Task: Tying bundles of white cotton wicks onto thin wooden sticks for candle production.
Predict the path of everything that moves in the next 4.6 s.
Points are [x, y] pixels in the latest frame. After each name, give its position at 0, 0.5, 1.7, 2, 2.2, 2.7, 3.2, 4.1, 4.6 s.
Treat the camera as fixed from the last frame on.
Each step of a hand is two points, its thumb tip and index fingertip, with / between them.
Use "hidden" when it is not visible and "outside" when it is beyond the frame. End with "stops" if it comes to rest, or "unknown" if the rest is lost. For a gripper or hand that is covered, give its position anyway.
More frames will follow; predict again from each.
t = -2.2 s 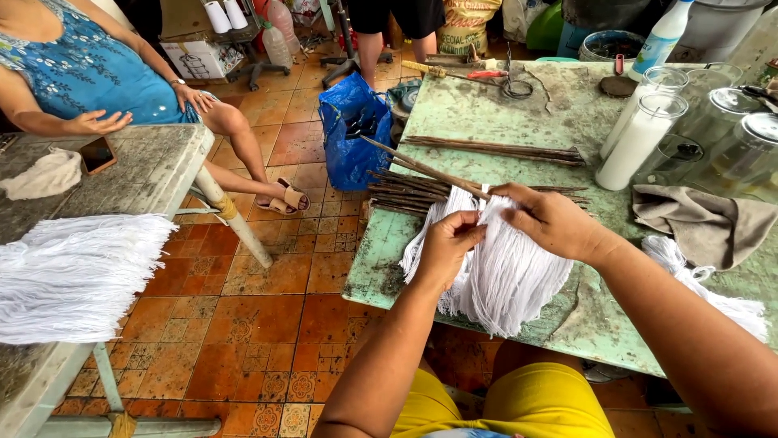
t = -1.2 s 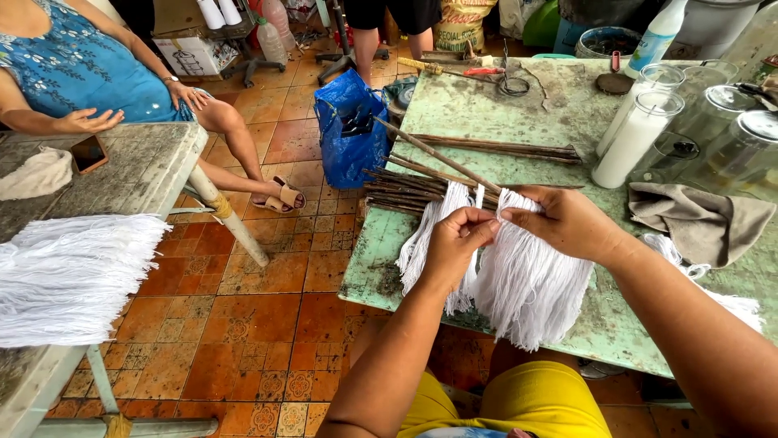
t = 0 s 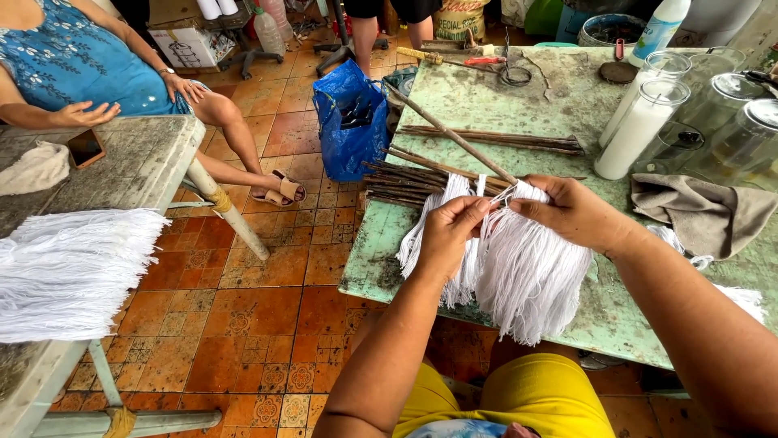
wooden stick hung with white cotton wicks: [530, 253] [533, 258] [545, 256] [551, 247] [567, 241] [575, 252] [560, 251] [560, 240] [566, 245]
small bunch of white cotton wicks: hidden [463, 189] [463, 186] [467, 192] [452, 209] [498, 199] [467, 202] [486, 175] [469, 169]
left hand: [487, 200]/[491, 197] [445, 175]/[453, 174] [470, 190]/[472, 190] [464, 210]/[466, 228] [419, 256]/[421, 270] [502, 177]/[514, 172] [460, 207]/[474, 206] [510, 183]/[522, 175] [474, 170]/[475, 165]
right hand: [509, 204]/[506, 207] [507, 208]/[506, 213] [519, 208]/[514, 209] [525, 203]/[523, 189] [543, 193]/[548, 171] [545, 205]/[554, 205] [521, 212]/[522, 185] [533, 188]/[541, 186] [537, 195]/[536, 193]

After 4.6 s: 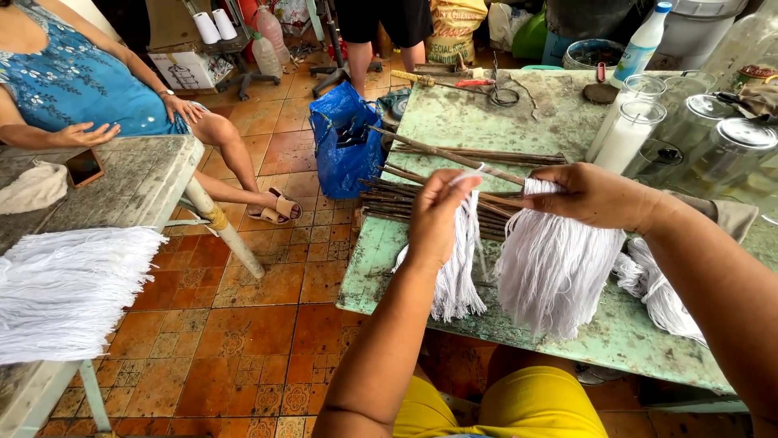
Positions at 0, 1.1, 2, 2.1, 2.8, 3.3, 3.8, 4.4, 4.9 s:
wooden stick hung with white cotton wicks: [554, 253] [541, 249] [546, 254] [548, 254] [545, 258] [536, 252] [538, 257] [554, 251] [550, 253]
small bunch of white cotton wicks: [462, 183] [470, 195] [472, 199] [472, 199] [452, 188] [465, 198] [462, 205] [431, 208] [444, 213]
left hand: [467, 183]/[468, 179] [490, 208]/[496, 203] [494, 216]/[494, 217] [493, 212]/[495, 214] [458, 189]/[460, 183] [491, 213]/[491, 215] [493, 217]/[491, 182] [424, 239]/[436, 244] [433, 210]/[424, 177]
right hand: [525, 206]/[525, 204] [519, 205]/[511, 203] [518, 206]/[517, 204] [518, 208]/[517, 204] [512, 213]/[510, 206] [513, 206]/[510, 203] [508, 213]/[501, 199] [525, 204]/[522, 188] [517, 207]/[510, 187]

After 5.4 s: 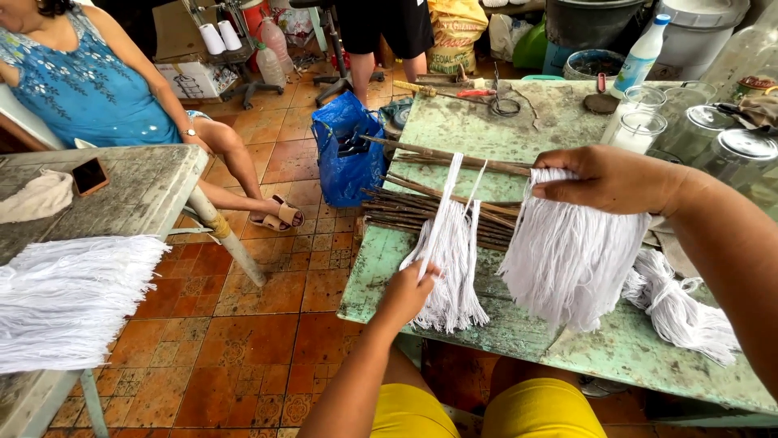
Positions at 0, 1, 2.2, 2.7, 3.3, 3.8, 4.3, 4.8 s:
wooden stick hung with white cotton wicks: [569, 243] [558, 257] [562, 256] [563, 255] [563, 254] [561, 254] stops
small bunch of white cotton wicks: [441, 212] [472, 207] [476, 221] [476, 219] [476, 220] [474, 220] [468, 211] [465, 204]
left hand: [428, 277]/[438, 278] [495, 217]/[501, 213] [473, 217]/[493, 207] [475, 215]/[492, 208] [476, 213]/[492, 208] [479, 215]/[493, 211] [493, 219]/[499, 213] [485, 211]/[489, 206]
right hand: [538, 192]/[533, 165] [523, 212]/[516, 199] [526, 208]/[519, 189] [527, 206]/[520, 185] [526, 208]/[521, 191] [526, 206]/[520, 195] [521, 209]/[512, 199] [520, 205]/[511, 185]

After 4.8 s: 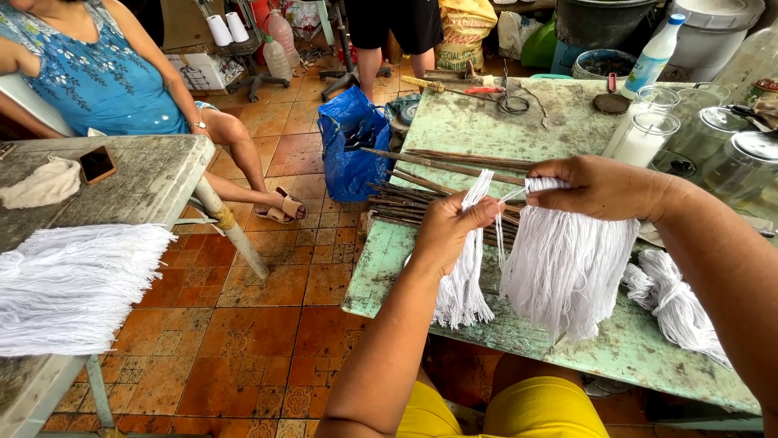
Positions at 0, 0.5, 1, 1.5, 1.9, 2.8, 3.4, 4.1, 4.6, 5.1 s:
wooden stick hung with white cotton wicks: [564, 252] [559, 252] [530, 241] [561, 237] [536, 256] [509, 225] [525, 247] [532, 251] [538, 251] [554, 234]
small bunch of white cotton wicks: [474, 200] [467, 198] [438, 180] [436, 209] [441, 209] [435, 193] [460, 199] [465, 211] [473, 200] [467, 203]
left hand: [495, 207]/[498, 202] [482, 198]/[484, 202] [443, 180]/[453, 183] [395, 270]/[385, 271] [411, 172]/[453, 149] [436, 161]/[459, 172] [466, 167]/[485, 179] [473, 193]/[483, 192] [485, 181]/[494, 184] [461, 215]/[475, 214]
right hand: [531, 202]/[521, 182] [527, 202]/[519, 185] [504, 198]/[504, 196] [537, 176]/[546, 186] [496, 211]/[505, 210] [577, 228]/[563, 173] [514, 216]/[511, 156] [513, 190]/[490, 154] [514, 192]/[487, 148] [522, 175]/[486, 140]

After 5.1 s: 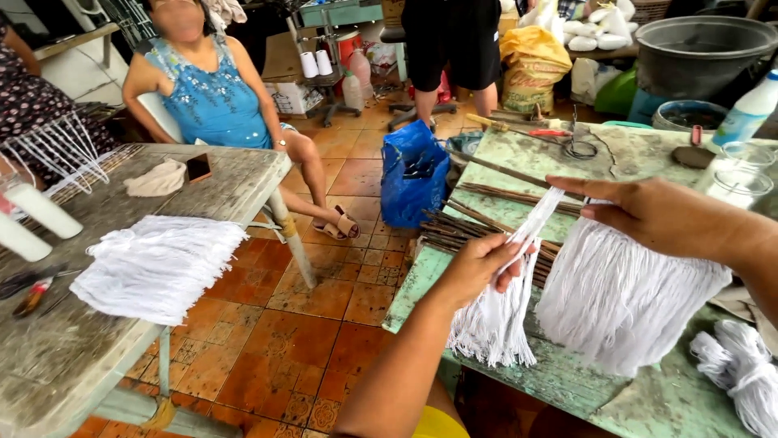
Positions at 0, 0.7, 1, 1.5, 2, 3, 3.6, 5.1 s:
wooden stick hung with white cotton wicks: [617, 277] [588, 315] [591, 316] [623, 272] [634, 272] [631, 279] [632, 275] [642, 274]
small bunch of white cotton wicks: [525, 236] [533, 261] [532, 246] [554, 227] [562, 222] [545, 213] [555, 224] [561, 230]
left hand: [518, 246]/[533, 248] [520, 207]/[557, 220] [536, 217]/[547, 231] [556, 218]/[556, 210] [566, 214]/[567, 210] [551, 206]/[555, 202] [557, 211]/[559, 201] [555, 212]/[559, 216]
right hand: [586, 213]/[552, 176] [555, 254]/[546, 240] [553, 252]/[555, 246] [570, 210]/[573, 184] [576, 206]/[578, 183] [571, 207]/[570, 181] [574, 204]/[574, 188] [585, 205]/[591, 213]

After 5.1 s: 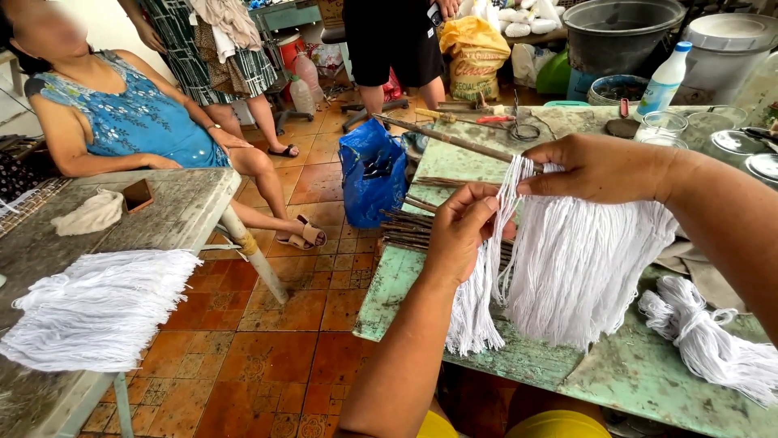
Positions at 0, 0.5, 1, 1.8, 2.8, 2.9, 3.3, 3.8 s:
small bunch of white cotton wicks: [502, 217] [499, 216] [499, 218] [495, 208] [493, 201] stops
left hand: [494, 199]/[499, 202] [499, 203]/[498, 207] [497, 207]/[504, 209] [509, 207]/[503, 210] [521, 211]/[519, 199] [515, 206]/[514, 201] stops

